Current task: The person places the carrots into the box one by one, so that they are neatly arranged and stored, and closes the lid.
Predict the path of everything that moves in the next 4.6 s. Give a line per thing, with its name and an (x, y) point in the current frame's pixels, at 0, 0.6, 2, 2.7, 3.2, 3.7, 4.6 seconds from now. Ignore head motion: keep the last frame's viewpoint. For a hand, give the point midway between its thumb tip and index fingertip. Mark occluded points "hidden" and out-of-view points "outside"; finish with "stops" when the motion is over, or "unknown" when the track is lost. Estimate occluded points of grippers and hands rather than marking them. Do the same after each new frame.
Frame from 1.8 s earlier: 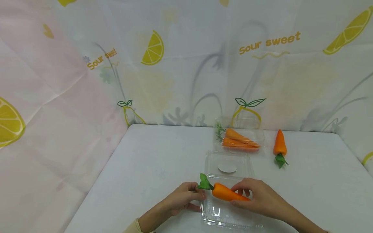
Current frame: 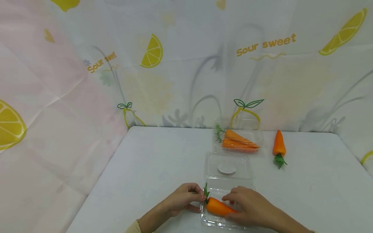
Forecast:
right hand: (221, 211) (226, 195) (249, 174) (260, 167) (266, 162) (272, 156) (279, 145)

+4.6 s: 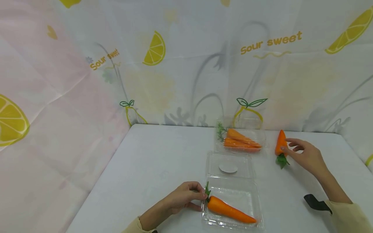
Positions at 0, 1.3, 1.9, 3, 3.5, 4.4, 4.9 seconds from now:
orange carrot with green leaves: (282, 145) (281, 145) (284, 151) (293, 155) (294, 155) stops
right hand: (282, 145) (280, 148) (286, 151) (294, 155) (292, 153) (299, 158) (297, 156)

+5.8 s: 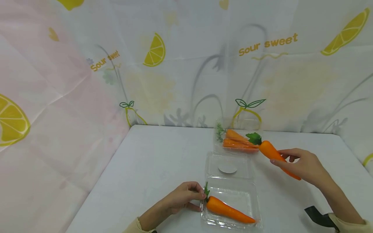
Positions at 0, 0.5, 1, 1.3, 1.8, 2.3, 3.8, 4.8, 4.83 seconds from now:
orange carrot with green leaves: (274, 155) (261, 160) (249, 167) (243, 171) (232, 179) (229, 185) (226, 194) (227, 197) (227, 197)
right hand: (273, 159) (259, 164) (248, 171) (241, 175) (230, 184) (227, 191) (227, 199) (248, 172) (249, 171)

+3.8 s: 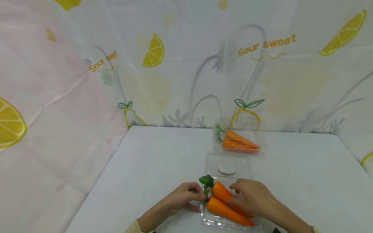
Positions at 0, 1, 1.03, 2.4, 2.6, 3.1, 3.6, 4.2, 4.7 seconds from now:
clear plastic clamshell box with label: (230, 194) (231, 192) (231, 192) (230, 194) (230, 194) (230, 196) (230, 191) (229, 185) (227, 189)
left hand: (201, 197) (201, 197) (201, 197) (200, 199) (200, 200) (199, 205) (200, 202) (201, 189) (199, 185)
right hand: (226, 200) (248, 172) (248, 172) (249, 175) (250, 176) (250, 177) (251, 171) (252, 169) (254, 177)

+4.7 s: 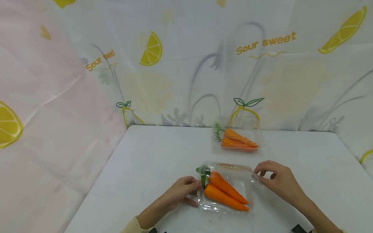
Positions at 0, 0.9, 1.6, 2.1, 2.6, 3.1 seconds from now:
left hand: (199, 185) (197, 195) (197, 203) (199, 203) (200, 202) unknown
right hand: (254, 176) (252, 184) (255, 198) (253, 209) (251, 206) unknown

